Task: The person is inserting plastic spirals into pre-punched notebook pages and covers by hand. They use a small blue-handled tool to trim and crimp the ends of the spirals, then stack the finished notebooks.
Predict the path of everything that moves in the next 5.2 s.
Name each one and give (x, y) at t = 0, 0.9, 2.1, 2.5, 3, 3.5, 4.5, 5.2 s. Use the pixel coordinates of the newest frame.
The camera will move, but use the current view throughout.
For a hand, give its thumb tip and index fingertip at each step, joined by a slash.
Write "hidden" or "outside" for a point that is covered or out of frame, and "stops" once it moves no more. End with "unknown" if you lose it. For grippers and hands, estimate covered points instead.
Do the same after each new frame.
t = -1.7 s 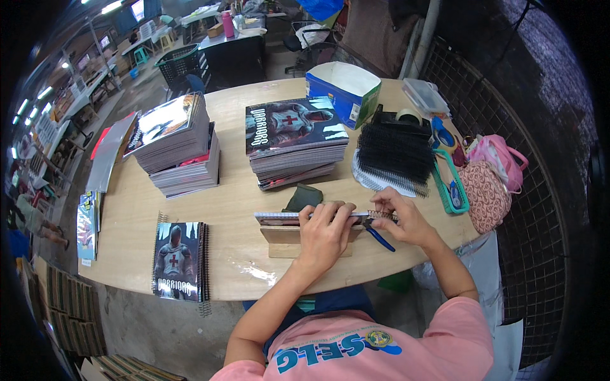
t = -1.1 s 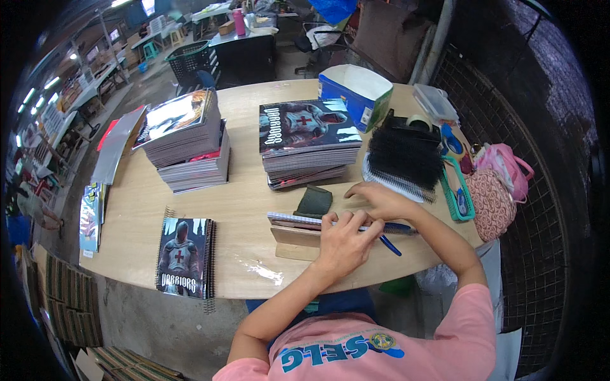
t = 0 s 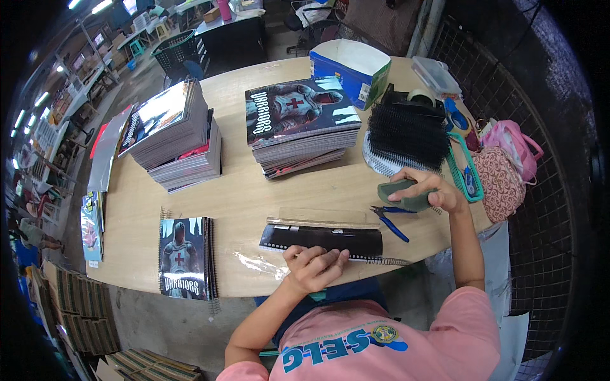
Warriors notebook with red and black cover: (321, 241) (332, 221) (326, 218) (325, 215) (329, 217) (325, 219) (329, 216) (190, 265)
dark green rubber pad: (404, 195) (367, 195) (321, 193) (310, 189) (333, 179) (341, 187) stops
blue-handled cutting pliers: (391, 217) (391, 217) (391, 217) (391, 217) (391, 217) (420, 184) (303, 198) (396, 208)
black plastic spiral coil: (372, 259) (397, 223) (350, 214) (343, 210) (338, 210) (338, 211) (351, 211) (212, 265)
left hand: (341, 254)/(344, 258) (338, 221)/(327, 214) (286, 209)/(274, 197) (286, 211)/(265, 191) (289, 213)/(281, 199) (289, 212)/(285, 204) (295, 206)/(289, 198) (199, 218)/(195, 215)
right hand: (433, 204)/(393, 198) (375, 198)/(365, 188) (321, 191)/(324, 185) (308, 189)/(307, 187) (336, 194)/(333, 167) (406, 187)/(415, 175) (313, 208)/(315, 184) (394, 217)/(397, 200)

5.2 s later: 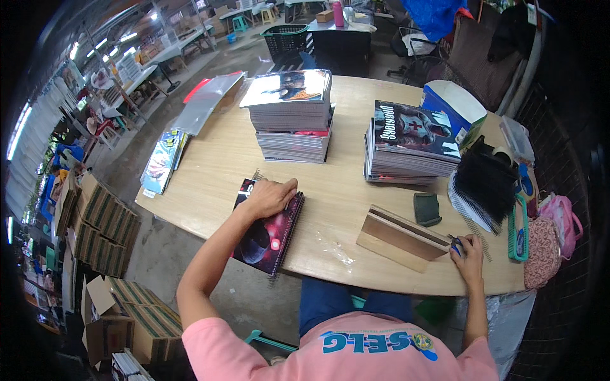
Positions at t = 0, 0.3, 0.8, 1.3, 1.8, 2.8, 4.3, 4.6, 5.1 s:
Warriors notebook with knight cover: (415, 129) (415, 129) (413, 128) (419, 137) (349, 186) (389, 225) stops
black plastic spiral coil: hidden hidden hidden hidden hidden (478, 232) (467, 216) (465, 218) (453, 234)
left hand: (295, 190)/(291, 187) (295, 192)/(295, 187) (385, 126)/(369, 123) (362, 126)/(356, 109) (318, 179)/(313, 164) (361, 223)/(351, 202) (438, 238)/(440, 221) (444, 236)/(443, 212) (430, 234)/(431, 229)
right hand: (453, 252)/(461, 239) (454, 252)/(463, 236) (435, 250)/(447, 222) (458, 179)/(478, 152) (392, 202)/(390, 190) (442, 225)/(441, 216) (461, 218)/(458, 208) (461, 219)/(458, 210) (450, 233)/(447, 226)

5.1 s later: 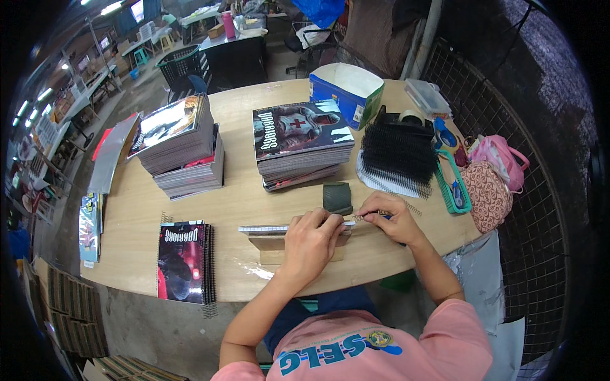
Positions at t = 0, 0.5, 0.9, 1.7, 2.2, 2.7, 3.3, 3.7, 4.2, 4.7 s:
Warriors notebook with knight cover: (290, 231) (289, 229) (292, 229) (295, 230) (295, 232) (299, 230) (301, 232) stops
dark green rubber pad: (337, 197) (337, 197) (335, 194) (359, 215) (345, 203) (356, 213) (325, 198) (312, 208) (297, 203) (281, 200)
black plastic spiral coil: (372, 217) (382, 219) (375, 218) (370, 232) (365, 233) (350, 229) (351, 230) (336, 225) (327, 223) (319, 225)
left hand: (341, 228)/(340, 223) (343, 224)/(339, 220) (348, 231)/(350, 219) (337, 233)/(330, 226) (333, 237)/(323, 219) (321, 234)/(308, 224) (300, 232)/(279, 222) (300, 231)/(277, 220) (264, 224)/(252, 217) (264, 227)/(244, 209)
right hand: (366, 218)/(359, 213) (358, 228)/(357, 214) (350, 222)/(341, 207) (372, 217)/(349, 212) (356, 214)/(338, 209) (351, 221)/(337, 212) (328, 211)/(318, 203) (315, 215)/(311, 209) (302, 207)/(303, 198) (285, 200)/(283, 201)

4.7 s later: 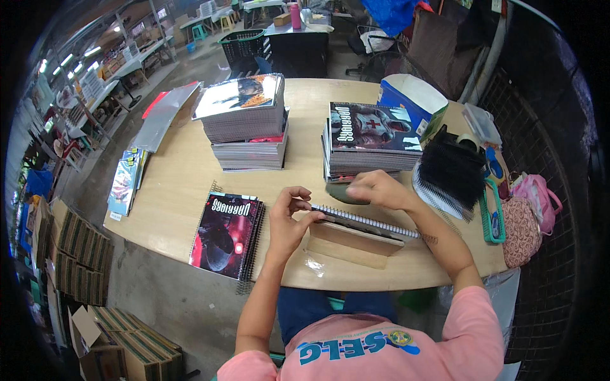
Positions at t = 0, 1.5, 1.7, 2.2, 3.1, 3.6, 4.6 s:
Warriors notebook with knight cover: (360, 225) (359, 223) (360, 224) (353, 233) (230, 230) (233, 231) (224, 235)
dark green rubber pad: (346, 192) hidden hidden (373, 203) stops
blue-handled cutting pliers: hidden (345, 167) (330, 189) (411, 185) (420, 228) stops
black plastic spiral coil: (376, 224) (377, 223) (369, 220) (372, 229) (199, 214) (204, 214) (197, 225)
left hand: (322, 216)/(307, 194) (333, 213)/(328, 206) (333, 213)/(327, 206) (347, 217)/(333, 189) (195, 217)/(196, 217) (202, 223)/(198, 222) (194, 271)/(209, 250)
right hand: (352, 193)/(346, 195) (344, 198)/(336, 190) (347, 200)/(345, 188) (406, 193)/(406, 175) (416, 230)/(418, 215) (390, 283)/(407, 248) (212, 188)/(244, 194)

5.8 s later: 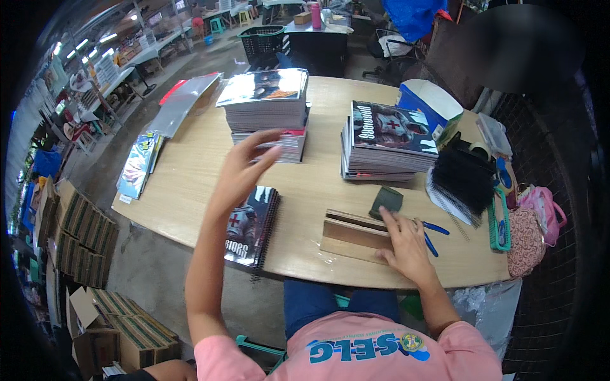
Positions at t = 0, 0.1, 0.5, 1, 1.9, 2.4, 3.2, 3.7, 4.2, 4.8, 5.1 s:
Warriors notebook with knight cover: (393, 128) (393, 128) (374, 111) (314, 184) (365, 221) (359, 220) (360, 220) (361, 221) (360, 229) (365, 223) (363, 223)
black plastic spiral coil: hidden hidden hidden hidden hidden (462, 204) (436, 230) (431, 235) (424, 245) (425, 240) (419, 241)
left hand: (280, 147)/(279, 133) (339, 123)/(323, 115) (329, 110)/(321, 104) (279, 183)/(272, 166) (328, 227)/(298, 200) (406, 232)/(411, 220) (409, 234)/(414, 225) (408, 238)/(414, 231) (397, 253)/(415, 242) (408, 240)/(414, 233) (405, 246)/(415, 235)
right hand: (377, 247)/(380, 212) (378, 242)/(378, 212) (390, 223)/(413, 182) (352, 188)/(356, 178) (432, 221)/(418, 204) (446, 202)/(445, 192) (432, 230)/(427, 221) (429, 235)/(424, 228) (427, 248)/(422, 242) (423, 245)/(426, 238) (421, 247)/(419, 234)

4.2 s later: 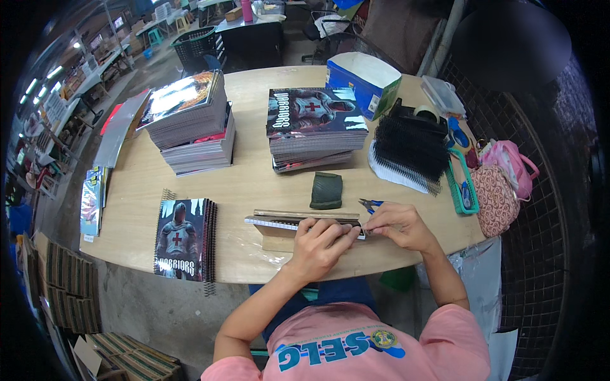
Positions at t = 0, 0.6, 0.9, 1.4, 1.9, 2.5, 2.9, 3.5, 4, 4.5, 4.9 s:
Warriors notebook with knight cover: (298, 224) (302, 217) (299, 218) (300, 215) (307, 217) (307, 220) (318, 222) (324, 217) stops
dark green rubber pad: (327, 190) (327, 190) (327, 190) (330, 186) (367, 207) (360, 201) (352, 193) (322, 187) (305, 186) (303, 188) (308, 193)
black plastic spiral coil: (372, 230) (372, 224) (365, 226) (384, 227) (386, 231) (369, 223) (365, 220) (359, 213) (342, 216) (344, 212) (336, 211)
left hand: (343, 243)/(359, 228) (352, 228)/(356, 220) (350, 234)/(357, 221) (365, 228)/(362, 213) (336, 223)/(331, 218) (320, 217)/(301, 200) (312, 217)/(287, 209) (312, 218)/(288, 206) (285, 214)/(270, 202) (288, 211)/(281, 204) (294, 206)/(290, 200)
right hand: (376, 231)/(368, 227) (372, 229)/(373, 221) (369, 232)/(364, 218) (344, 202)/(328, 189) (378, 215)/(359, 206) (364, 209)/(344, 199) (365, 200)/(346, 196) (329, 195)/(332, 178) (322, 185)/(310, 186) (319, 199)/(314, 182) (391, 216)/(390, 196)

